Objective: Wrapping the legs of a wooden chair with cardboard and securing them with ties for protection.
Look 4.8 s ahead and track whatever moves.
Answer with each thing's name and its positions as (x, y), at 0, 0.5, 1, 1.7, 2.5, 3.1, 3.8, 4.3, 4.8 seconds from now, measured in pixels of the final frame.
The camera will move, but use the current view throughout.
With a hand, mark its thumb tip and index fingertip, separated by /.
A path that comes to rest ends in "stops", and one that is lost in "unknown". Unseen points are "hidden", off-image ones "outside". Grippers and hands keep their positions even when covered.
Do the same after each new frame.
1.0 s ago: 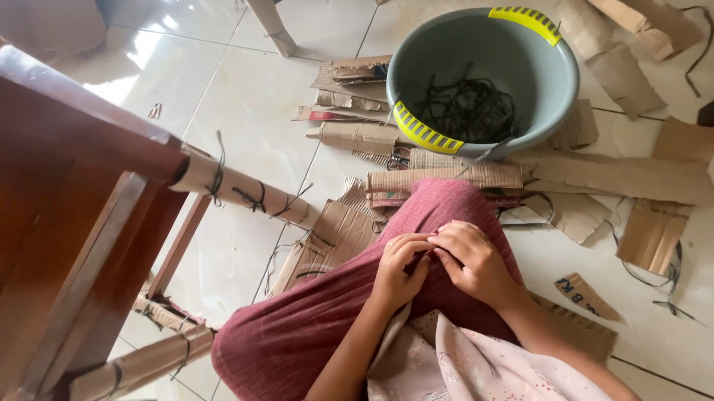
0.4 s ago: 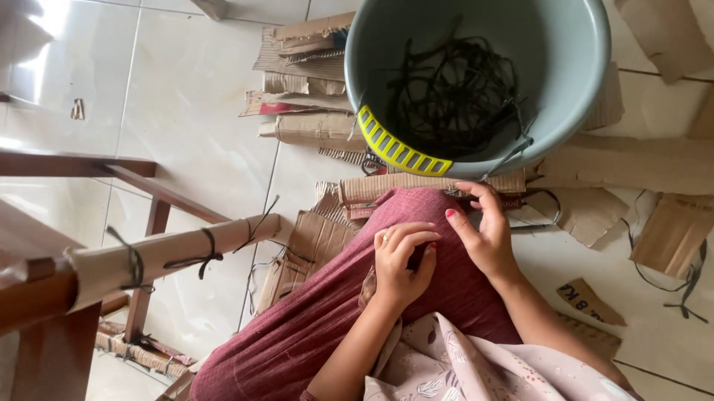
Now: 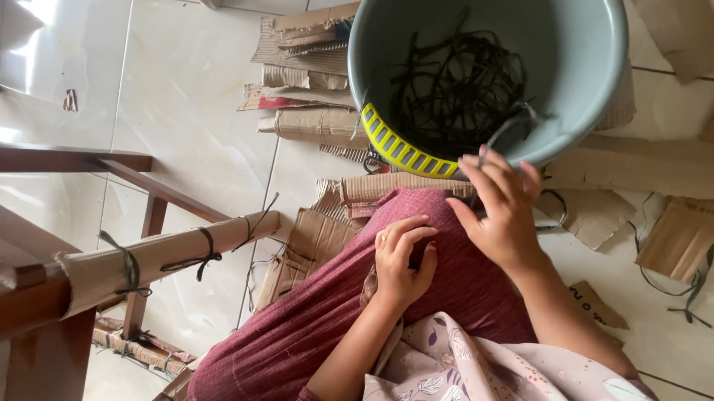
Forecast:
grey-green plastic basin with yellow handles: (488, 67) (533, 112) (551, 103) (554, 109) (424, 195) stops
bunch of black ties: hidden hidden hidden (516, 123) (296, 212) (312, 217) stops
brown wooden chair: (67, 278) (67, 278) (67, 278) (67, 278) (67, 278) (67, 278) (124, 232) (70, 204) (50, 198)
left hand: (433, 243)/(436, 232) (448, 250)/(458, 243) (514, 233)/(511, 224) (506, 234)/(510, 223) (303, 294)/(295, 286) (281, 313)/(271, 297) outside (151, 392)/outside (108, 389)/outside
right hand: (448, 197)/(459, 163) (622, 226)/(589, 207) (504, 196)/(507, 154) (531, 152)/(538, 151) (285, 235)/(294, 233) (260, 257)/(247, 212) (169, 268)/(167, 262) (176, 282)/(181, 248) (176, 311)/(179, 291)

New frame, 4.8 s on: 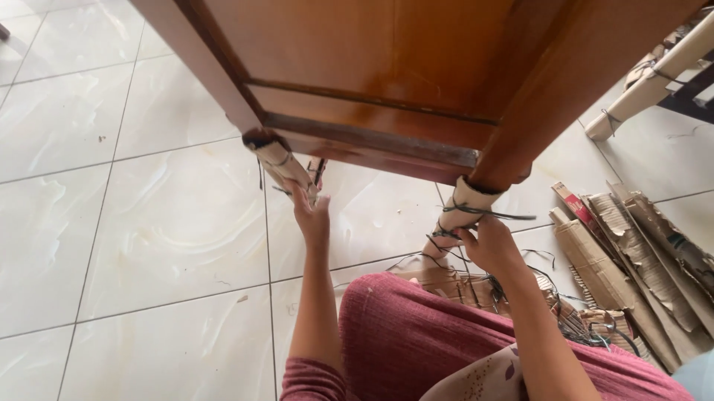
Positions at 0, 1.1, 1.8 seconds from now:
brown wooden chair: (402, 78) (323, 128) (311, 160)
left hand: (328, 195)/(288, 176) (407, 294)/(352, 271) (386, 291)/(340, 263)
right hand: (462, 231)/(471, 223) (410, 238)/(406, 223) (429, 222)/(430, 221)

